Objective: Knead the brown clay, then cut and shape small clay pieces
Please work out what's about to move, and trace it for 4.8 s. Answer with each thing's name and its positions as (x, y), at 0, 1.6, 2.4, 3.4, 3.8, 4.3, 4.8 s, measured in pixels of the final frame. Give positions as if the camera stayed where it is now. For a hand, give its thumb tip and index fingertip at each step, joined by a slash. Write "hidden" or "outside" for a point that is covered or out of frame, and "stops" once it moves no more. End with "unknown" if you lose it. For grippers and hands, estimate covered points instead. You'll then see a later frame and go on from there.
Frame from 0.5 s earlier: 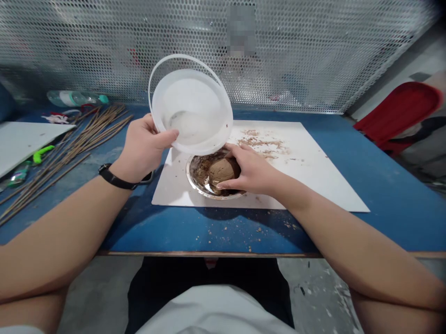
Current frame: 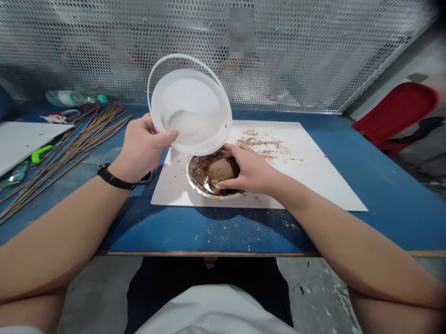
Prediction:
white plastic bucket: (191, 113) (191, 114) hidden (186, 121) stops
steel bowl: (216, 173) (216, 173) (216, 173) (225, 178) (227, 179) (225, 174) (227, 172)
brown clay lump: (221, 172) (221, 172) (221, 173) (230, 177) (219, 171) (213, 173) (225, 165)
right hand: (217, 187)/(216, 150) (218, 187)/(216, 151) (220, 190)/(217, 160) (235, 191)/(228, 171) (220, 179)/(218, 170) (216, 178)/(205, 175) (233, 163)/(221, 156)

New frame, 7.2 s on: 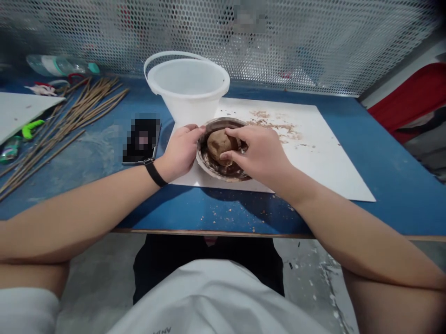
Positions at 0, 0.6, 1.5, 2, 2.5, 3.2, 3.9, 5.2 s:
brown clay lump: (222, 145) (214, 152) (225, 156) (221, 148) (225, 156) (226, 154) (232, 150) (224, 149)
left hand: (208, 130)/(206, 136) (212, 129)/(209, 134) (210, 129)/(208, 134) (212, 138)/(217, 136) unknown
right hand: (224, 154)/(220, 137) (213, 159)/(206, 144) (208, 162)/(219, 150) (201, 144)/(220, 143) (209, 167)/(215, 149) (209, 167)/(218, 149) (216, 155)/(221, 149) (210, 135)/(216, 127)

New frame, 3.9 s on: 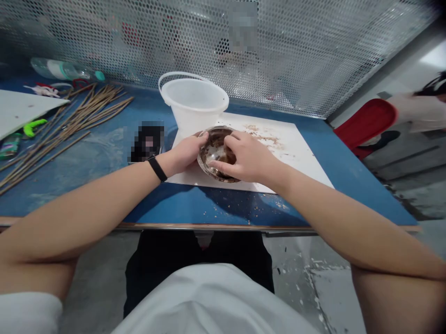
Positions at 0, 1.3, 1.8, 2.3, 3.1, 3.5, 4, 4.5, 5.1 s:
brown clay lump: (231, 155) (222, 154) (226, 157) (221, 156) (221, 159) (219, 159) (220, 146) (219, 156) (220, 159)
right hand: (218, 158)/(221, 154) (211, 142)/(216, 136) (216, 161)/(224, 156) (211, 148)/(211, 141) (209, 155)/(213, 150) (207, 146)/(218, 152) (213, 146)/(215, 134) (208, 146)/(216, 138) (206, 161)/(211, 151)

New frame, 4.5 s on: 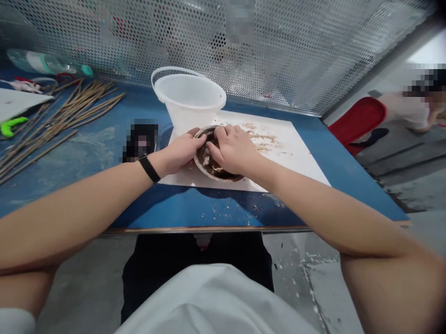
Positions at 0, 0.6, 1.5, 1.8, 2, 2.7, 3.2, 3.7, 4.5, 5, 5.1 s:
brown clay lump: (217, 156) (218, 159) (215, 160) (217, 153) (215, 160) (220, 166) (219, 154) (217, 156) (227, 160) (217, 161) (224, 160)
right hand: (206, 146)/(214, 137) (203, 161)/(208, 151) (204, 164)/(207, 161) (213, 133)/(215, 136) (202, 147)/(208, 152) (215, 149)/(212, 154) (210, 137)/(219, 145) (211, 140)/(213, 136) (213, 164)/(220, 160) (208, 142)/(215, 148) (211, 149)/(221, 154)

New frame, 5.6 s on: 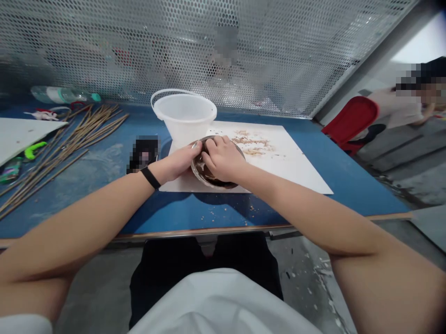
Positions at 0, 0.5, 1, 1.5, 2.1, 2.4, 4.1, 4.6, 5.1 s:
brown clay lump: (213, 165) (213, 167) (213, 172) (216, 159) (215, 167) (212, 168) (214, 163) (217, 175) (212, 165)
right hand: (200, 156)/(204, 151) (205, 169)/(205, 159) (199, 176)/(207, 176) (206, 165)/(213, 157) (208, 153)/(207, 152) (196, 161)/(206, 156) (208, 130)/(206, 135) (205, 165)/(206, 164) (206, 144)/(210, 150)

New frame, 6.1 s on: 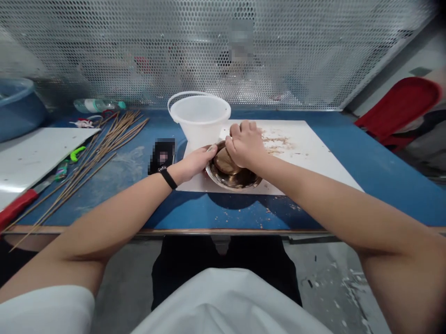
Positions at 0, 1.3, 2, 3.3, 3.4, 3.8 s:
right hand: (225, 137)/(230, 134) (214, 163)/(221, 163) (211, 172)/(217, 164) (219, 163)/(225, 160) (217, 159)/(220, 153) (220, 136)/(224, 143)

